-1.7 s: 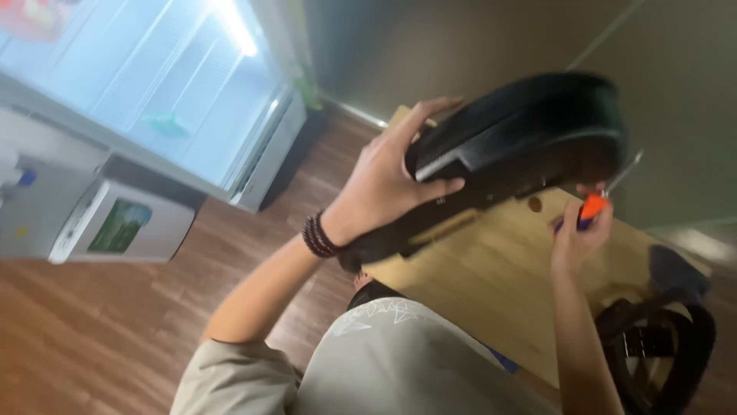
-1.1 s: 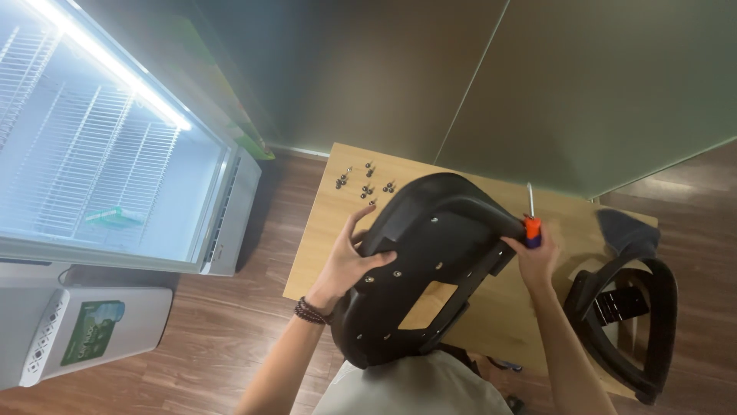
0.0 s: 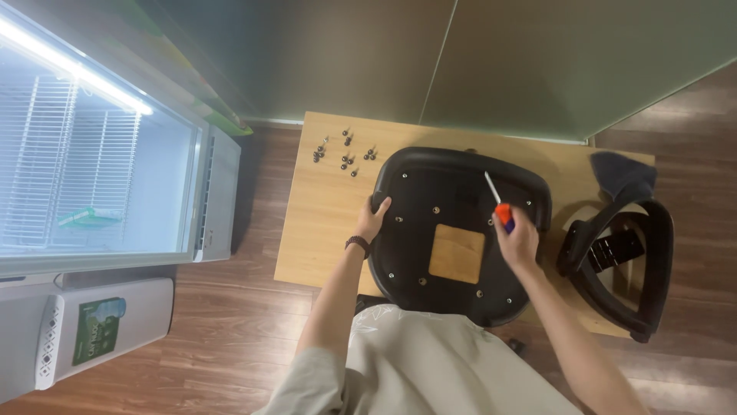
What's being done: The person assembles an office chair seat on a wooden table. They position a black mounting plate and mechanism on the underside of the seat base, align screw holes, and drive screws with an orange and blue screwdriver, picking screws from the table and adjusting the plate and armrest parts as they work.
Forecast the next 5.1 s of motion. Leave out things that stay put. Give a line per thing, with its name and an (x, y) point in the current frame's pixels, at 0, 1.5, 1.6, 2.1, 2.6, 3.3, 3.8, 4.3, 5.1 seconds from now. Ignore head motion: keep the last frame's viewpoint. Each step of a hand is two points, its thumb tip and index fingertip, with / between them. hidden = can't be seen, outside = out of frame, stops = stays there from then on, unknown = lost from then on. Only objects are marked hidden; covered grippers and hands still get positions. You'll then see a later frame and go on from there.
black chair seat base: (461, 234) (459, 210) stops
orange and blue screwdriver: (503, 212) (434, 226) (433, 226) (460, 222) (477, 212) (453, 236) (453, 236) (457, 233) (449, 214)
black loop armrest: (622, 256) (656, 250) (653, 251) (672, 229) (540, 206) (542, 223) (564, 212) (551, 218) (510, 212)
black metal mounting plate: (615, 249) (615, 249) (615, 249) (615, 249) (615, 249) (607, 242) (601, 244) (608, 250) (527, 210)
left hand: (389, 198)/(380, 194) (445, 229)/(439, 235) (445, 230)/(438, 235) (476, 222)/(469, 232) (508, 228)/(494, 222) (477, 241)/(461, 248) (475, 238)/(466, 244) (474, 233)/(468, 241) (467, 218)/(463, 219)
right hand: (493, 214)/(503, 210) (585, 279)/(608, 265) (583, 277)/(601, 266) (584, 260)/(606, 257) (485, 275)/(490, 250) (602, 246)/(604, 258) (607, 240)/(613, 254) (614, 243)/(618, 254) (522, 219)/(524, 221)

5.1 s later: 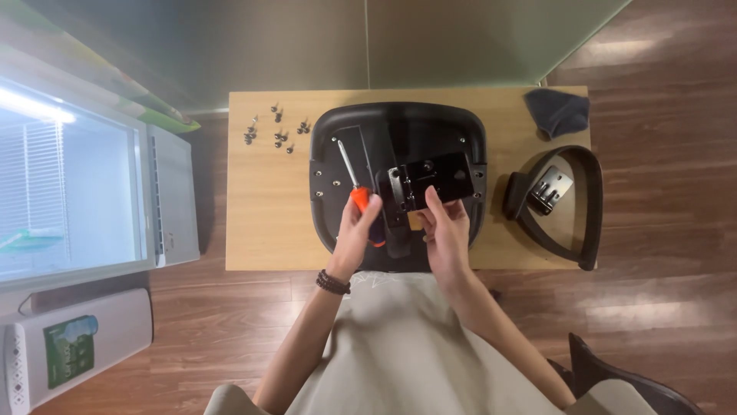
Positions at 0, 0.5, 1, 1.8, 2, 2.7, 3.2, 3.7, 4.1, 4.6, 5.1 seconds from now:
orange and blue screwdriver: (360, 197) (359, 194) (359, 201) (299, 128) (298, 95) (292, 132) (291, 141) (314, 110) (422, 158) (482, 182) (483, 186)
black loop armrest: (386, 190) (382, 188) (379, 202) (338, 208) (327, 203) (301, 193) (303, 196) (334, 193) (381, 187) (391, 195) (396, 198)
black metal mounting plate: (433, 181) (429, 196) (421, 206) (374, 219) (358, 211) (331, 189) (331, 189) (366, 190) (416, 200) (429, 205) (433, 210)
small dark screw: hidden hidden hidden hidden hidden (271, 147) (274, 150) (293, 129) (390, 172) (452, 165) (452, 170)
left hand: (378, 198)/(377, 199) (389, 201)/(376, 201) (386, 208)/(370, 210) (344, 227)/(327, 201) (327, 220)/(314, 197) (306, 208)/(296, 193) (305, 207)/(295, 194) (337, 202)/(324, 179) (383, 203)/(376, 170) (396, 211)/(386, 175) (400, 217)/(384, 186)
right hand: (430, 191)/(434, 191) (413, 209)/(418, 210) (473, 180)/(472, 164) (298, 109)/(297, 110) (277, 83)/(280, 89) (284, 150)/(280, 140) (281, 151)/(281, 149) (301, 131)/(300, 122) (396, 169)/(405, 159) (454, 166)/(462, 167) (451, 172)/(462, 173)

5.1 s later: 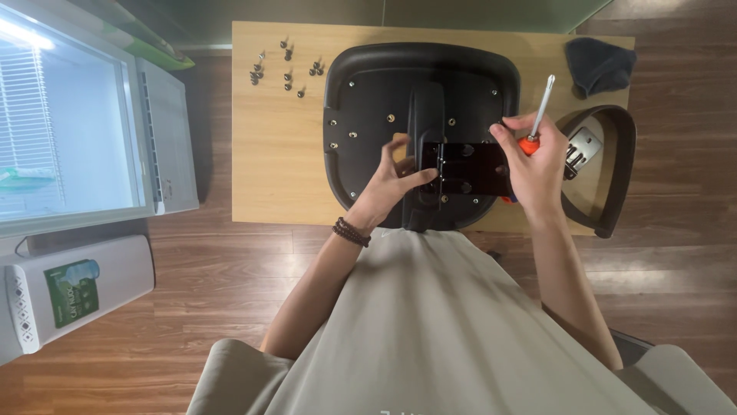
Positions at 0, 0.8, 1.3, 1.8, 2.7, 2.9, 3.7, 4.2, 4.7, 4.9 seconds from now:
orange and blue screwdriver: (530, 144) (531, 154) (545, 132) (460, 145) (453, 147) (455, 152) (464, 153) (462, 145) (372, 46) (309, 67)
black loop armrest: (426, 152) (428, 154) (426, 155) (426, 156) (423, 156) (423, 156) (425, 157) (425, 156) (384, 161) (368, 172)
black metal mounting plate: (472, 168) (476, 176) (476, 176) (476, 178) (473, 175) (471, 177) (472, 177) (472, 176) (432, 171) (417, 182)
small dark screw: (499, 123) (500, 132) (513, 109) (433, 149) (430, 151) (428, 151) (429, 152) (431, 149) hidden hidden
left hand: (431, 174)/(412, 139) (432, 163)/(429, 155) (433, 160)/(435, 155) (432, 160)/(438, 153) (432, 158)/(440, 154) (431, 159)/(439, 158) (430, 160)/(438, 156) (431, 159)/(439, 154) (384, 163)/(397, 161) (366, 175)/(379, 170)
right hand: (495, 126)/(506, 128) (495, 136)/(506, 131) (508, 117)/(521, 106) (438, 156)/(434, 148) (436, 158)/(443, 152) (438, 161)/(438, 150) (432, 165)/(433, 146) (429, 158)/(450, 145) (344, 67)/(351, 53) (307, 87)/(300, 81)

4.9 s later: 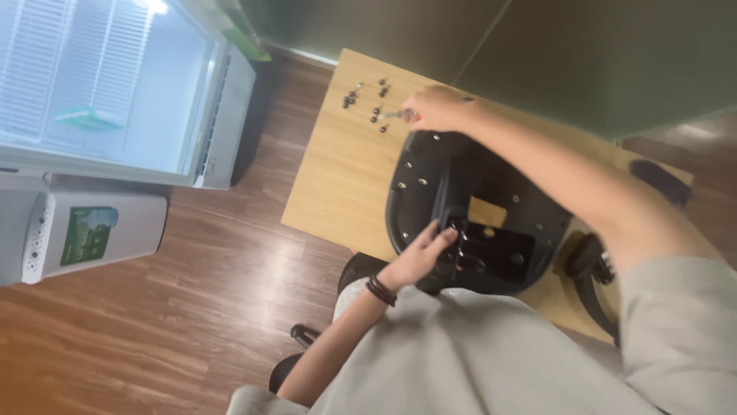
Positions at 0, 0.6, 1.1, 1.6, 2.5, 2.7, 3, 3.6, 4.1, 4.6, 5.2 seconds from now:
orange and blue screwdriver: (421, 112) (388, 133) (388, 133) (492, 163) (575, 265) (571, 265) (551, 268) (540, 262) (581, 277) (590, 257) (593, 264)
black loop armrest: (450, 226) (436, 222) (440, 222) (465, 226) (488, 241) (493, 240) (489, 237) (492, 237) (495, 237) (504, 237) (504, 235)
black metal mounting plate: (496, 252) (483, 249) (489, 247) (514, 239) (538, 253) (539, 250) (543, 237) (546, 239) (540, 257) (550, 267) (554, 267)
small dark screw: (382, 129) (378, 136) (374, 143) (460, 168) (542, 247) (535, 245) (519, 250) hidden hidden hidden (560, 246)
left hand: (450, 230)/(459, 227) (439, 231)/(448, 223) (445, 229)/(452, 223) (474, 221)/(481, 221) (498, 225)/(506, 230) (501, 226)/(508, 235) (492, 225)/(502, 226) (502, 239)/(513, 229) (508, 239)/(513, 236) (512, 249)/(515, 241) (512, 254)/(512, 242)
right hand: (413, 128)/(407, 120) (381, 136)/(382, 138) (376, 143)/(378, 140) (465, 178)/(483, 171) (548, 262)/(556, 257) (543, 257)/(553, 249) (529, 258)/(535, 250) (518, 267)/(523, 258) (546, 276)/(546, 262) (556, 253)/(565, 248) (566, 255)/(574, 251)

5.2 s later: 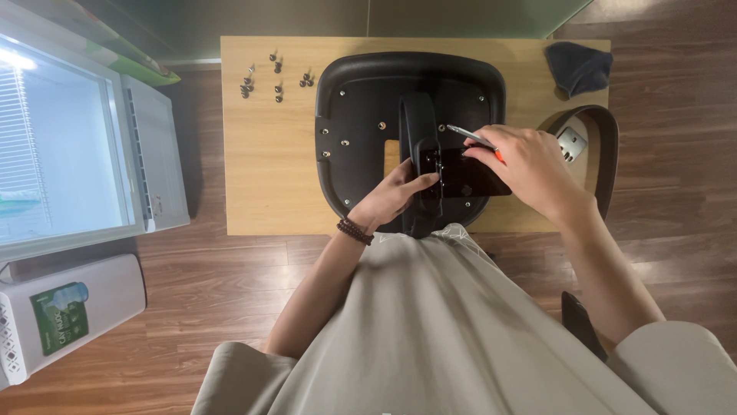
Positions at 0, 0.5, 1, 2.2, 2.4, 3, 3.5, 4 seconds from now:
orange and blue screwdriver: (497, 153) (470, 188) (455, 191) (462, 185) stops
black metal mounting plate: (472, 172) (475, 158) (477, 157) stops
small dark screw: (465, 149) (448, 167) (433, 185) hidden hidden hidden hidden hidden
left hand: (434, 175)/(436, 165) (426, 172)/(431, 167) (415, 192)/(440, 165) (428, 160)/(438, 156) (426, 161)/(438, 155) (426, 162)/(438, 157) (428, 166)/(440, 160) (427, 174)/(442, 166)
right hand: (470, 155)/(479, 148) (445, 191)/(438, 176) (438, 191)/(441, 188) (442, 190)/(441, 174) (440, 187)/(438, 172) (436, 193)/(437, 177) (432, 194)/(444, 173) (440, 190)/(444, 171)

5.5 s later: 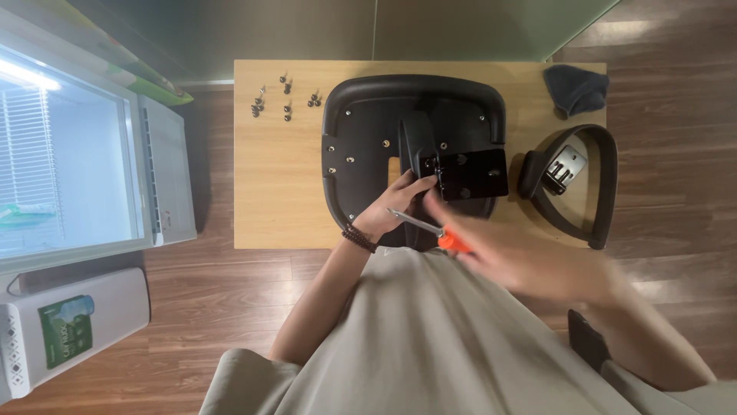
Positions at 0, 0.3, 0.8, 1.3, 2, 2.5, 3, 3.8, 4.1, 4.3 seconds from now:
orange and blue screwdriver: (454, 241) (517, 113) (474, 156) (462, 150) (437, 158) (449, 151) stops
black metal mounting plate: (471, 175) (469, 175) (472, 178) (473, 180) (461, 183) (462, 182) (458, 182) stops
right hand: (453, 267)/(423, 198) (519, 145)/(534, 127) (479, 164)/(476, 150) (446, 155)/(465, 138) (445, 161)/(425, 153) (474, 141)/(460, 111) (472, 141)/(464, 116) (465, 146)/(466, 118) (457, 144)/(475, 119) (472, 147)/(472, 121)

